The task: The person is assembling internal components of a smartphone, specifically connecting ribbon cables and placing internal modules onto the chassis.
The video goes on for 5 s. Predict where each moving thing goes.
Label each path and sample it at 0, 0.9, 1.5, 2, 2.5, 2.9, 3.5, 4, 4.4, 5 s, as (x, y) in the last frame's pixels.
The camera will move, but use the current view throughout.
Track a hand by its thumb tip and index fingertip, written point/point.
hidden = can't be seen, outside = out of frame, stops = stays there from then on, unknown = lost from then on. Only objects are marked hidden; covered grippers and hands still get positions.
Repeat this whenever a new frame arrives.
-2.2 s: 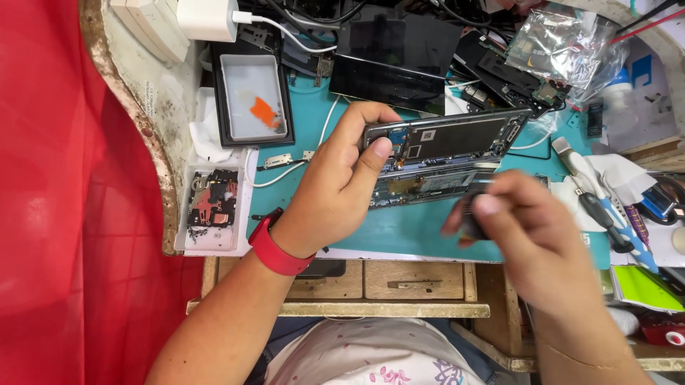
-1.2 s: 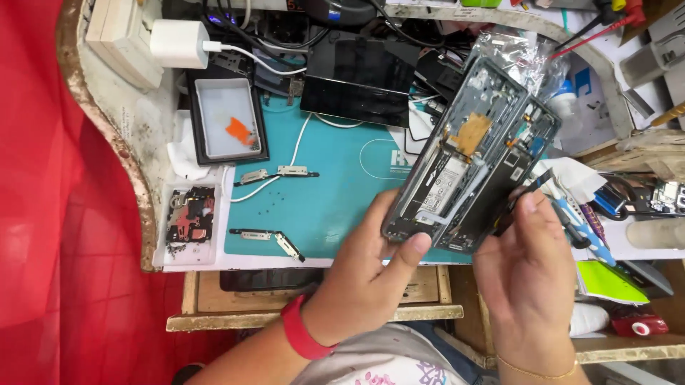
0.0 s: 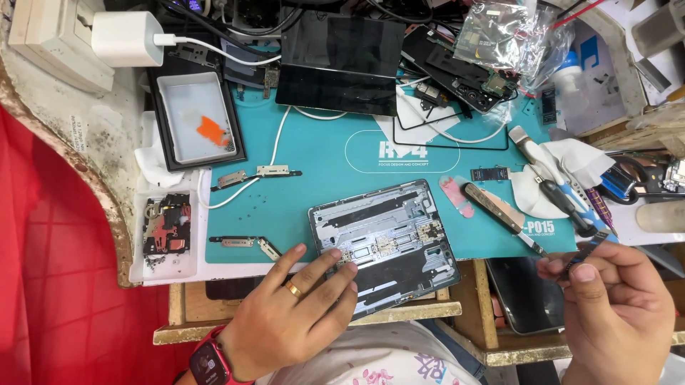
foldable phone chassis: (383, 248) (389, 188) (398, 197) (390, 201) (397, 202) (394, 200) (399, 204) (402, 204) stops
black ribbon cable: (581, 255) (437, 291) (391, 263) (394, 258) (400, 264) (406, 269) (389, 262) (387, 260) (395, 257) (395, 260)
left hand: (353, 301)/(350, 295) (333, 192)/(331, 187) (345, 222)/(349, 191) (328, 225)/(349, 195) (333, 230)/(353, 200) (356, 237)/(345, 182) (348, 231)/(353, 197) (347, 234)/(355, 201) stops
right hand: (578, 265)/(593, 255) (439, 286)/(443, 301) (379, 238)/(393, 268) (383, 228)/(378, 248) (388, 235)/(389, 257) (392, 241)/(395, 268) (378, 228)/(373, 255) (393, 239)/(385, 249) (391, 233)/(386, 244) (422, 246)/(408, 238)

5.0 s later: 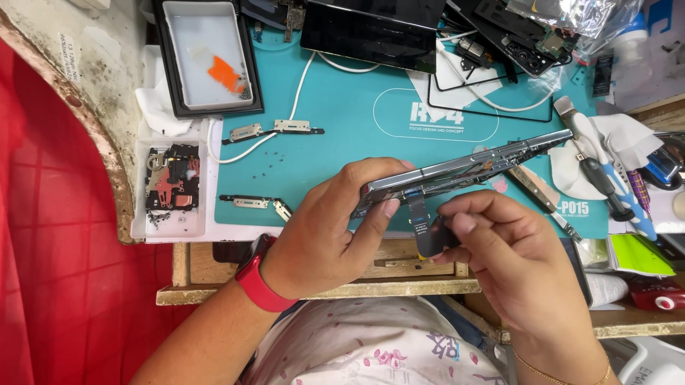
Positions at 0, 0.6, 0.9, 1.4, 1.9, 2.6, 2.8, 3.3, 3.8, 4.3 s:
foldable phone chassis: (462, 171) (458, 168) (470, 177) (486, 188) (454, 162) (441, 145) (437, 142) (432, 143) stops
black ribbon cable: (428, 233) (424, 228) (422, 236) (429, 245) (423, 220) (430, 155) (425, 142) (429, 160) (423, 175) (431, 164)
left hand: (389, 202)/(402, 169) (399, 226)/(370, 140) (393, 215)/(402, 172) (399, 230)/(426, 200) (386, 194)/(389, 152) (383, 125)/(389, 74) (376, 126)/(390, 80) (369, 126)/(383, 81) (378, 133)/(383, 80) (374, 133)/(382, 81)
right hand: (461, 220)/(444, 211) (449, 223)/(447, 211) (428, 218)/(457, 213) (437, 219)/(484, 204) (408, 252)/(467, 205) (433, 161)/(429, 138) (435, 134)/(433, 134) (435, 159)/(426, 145) (451, 182)/(407, 145) (438, 174)/(432, 144)

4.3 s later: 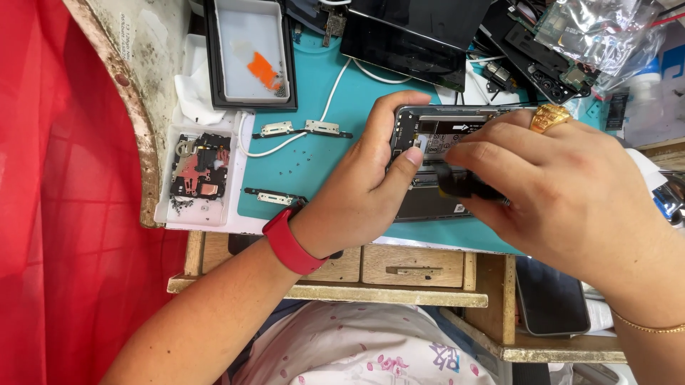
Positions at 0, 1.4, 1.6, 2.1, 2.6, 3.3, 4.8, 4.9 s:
black ribbon cable: (460, 182) (450, 165) (444, 167) (442, 171) (445, 173) (444, 174) (454, 169) (462, 168)
left hand: (414, 147)/(426, 99) (416, 152)/(427, 103) (415, 152)/(427, 104) (417, 163)/(426, 105) (415, 166)/(427, 107) (410, 167)/(428, 109) (412, 168)/(430, 116) (423, 176)/(434, 118)
right hand: (465, 192)/(464, 163) (458, 165)/(455, 157) (454, 169)/(453, 164) (455, 167)/(461, 166) (467, 172)/(464, 178) (468, 177)/(458, 170) (470, 170)/(477, 157) (489, 154)/(489, 154)

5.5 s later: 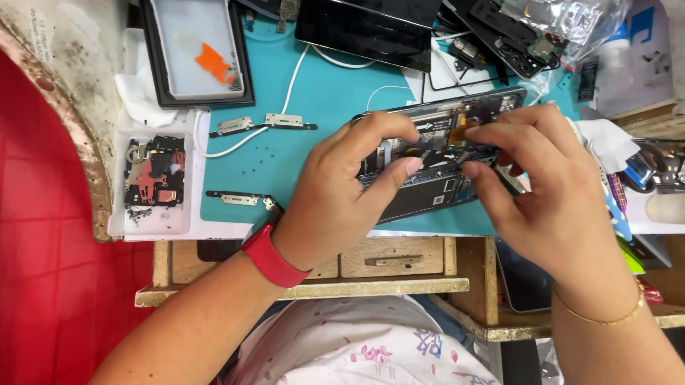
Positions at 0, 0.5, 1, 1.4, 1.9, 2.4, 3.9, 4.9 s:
foldable phone chassis: (439, 157) (442, 159) (438, 164) (447, 165) (441, 168) (448, 170) (441, 170) (458, 169)
black ribbon cable: (441, 159) (445, 161) (444, 152) (455, 159) (435, 159) (437, 163) (430, 163) (438, 165)
left hand: (413, 159)/(414, 142) (416, 158)/(412, 145) (410, 150)/(404, 155) (418, 159)/(411, 166) (427, 176)/(416, 168) (419, 174)/(418, 171) (412, 173)/(415, 165) (418, 171)/(415, 100)
right hand: (472, 161)/(473, 135) (467, 170)/(478, 178) (463, 177)/(467, 181) (457, 176)/(471, 136) (453, 160)/(460, 155) (454, 158)/(467, 160) (442, 162)/(466, 149) (451, 163)/(454, 146)

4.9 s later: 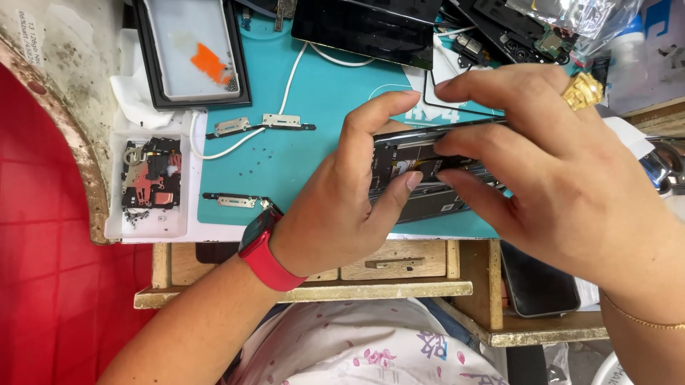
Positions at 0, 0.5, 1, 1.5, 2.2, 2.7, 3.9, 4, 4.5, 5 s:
black ribbon cable: (433, 167) (428, 171) (425, 176) (437, 172) (442, 174) (441, 177) (455, 170) stops
left hand: (413, 172)/(409, 99) (403, 170)/(414, 105) (407, 183)/(420, 113) (411, 181)/(423, 123) (418, 188)/(428, 134) (417, 194)/(432, 143) (432, 183)/(406, 131) (431, 183)/(406, 133) (432, 181)/(402, 134) (432, 185)/(402, 140)
right hand: (447, 165)/(450, 147) (440, 170)/(461, 175) (444, 160)/(453, 167) (453, 177)/(472, 162) (466, 173)/(480, 179) (465, 174)/(480, 177) (486, 188)/(494, 186) (482, 198)/(491, 198) (494, 233)/(479, 230) (451, 184)/(465, 131)

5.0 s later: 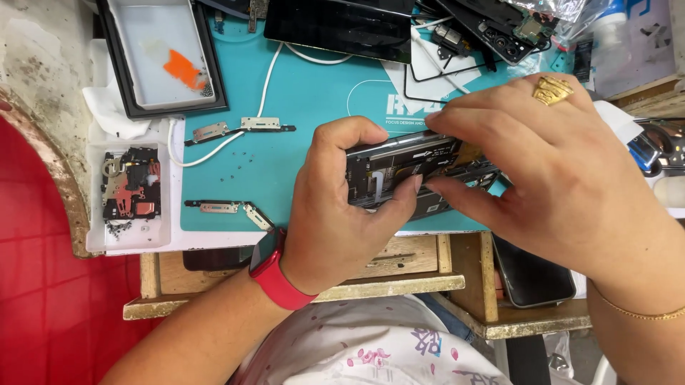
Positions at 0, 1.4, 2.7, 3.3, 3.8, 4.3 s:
foldable phone chassis: (439, 173) (434, 281) (400, 215) (394, 213) (397, 211) (399, 209)
black ribbon cable: (431, 167) (408, 265) hidden (375, 209) stops
left hand: (411, 180)/(377, 136) (408, 338)/(406, 334) (369, 266)/(362, 258) (358, 267)/(360, 255) (353, 237)/(360, 228) (357, 243)/(361, 228)
right hand: (430, 178)/(440, 123) (458, 333)/(459, 328) (424, 252)/(440, 196) (386, 220)/(381, 172) (397, 211)/(402, 160) (385, 281)/(398, 246)

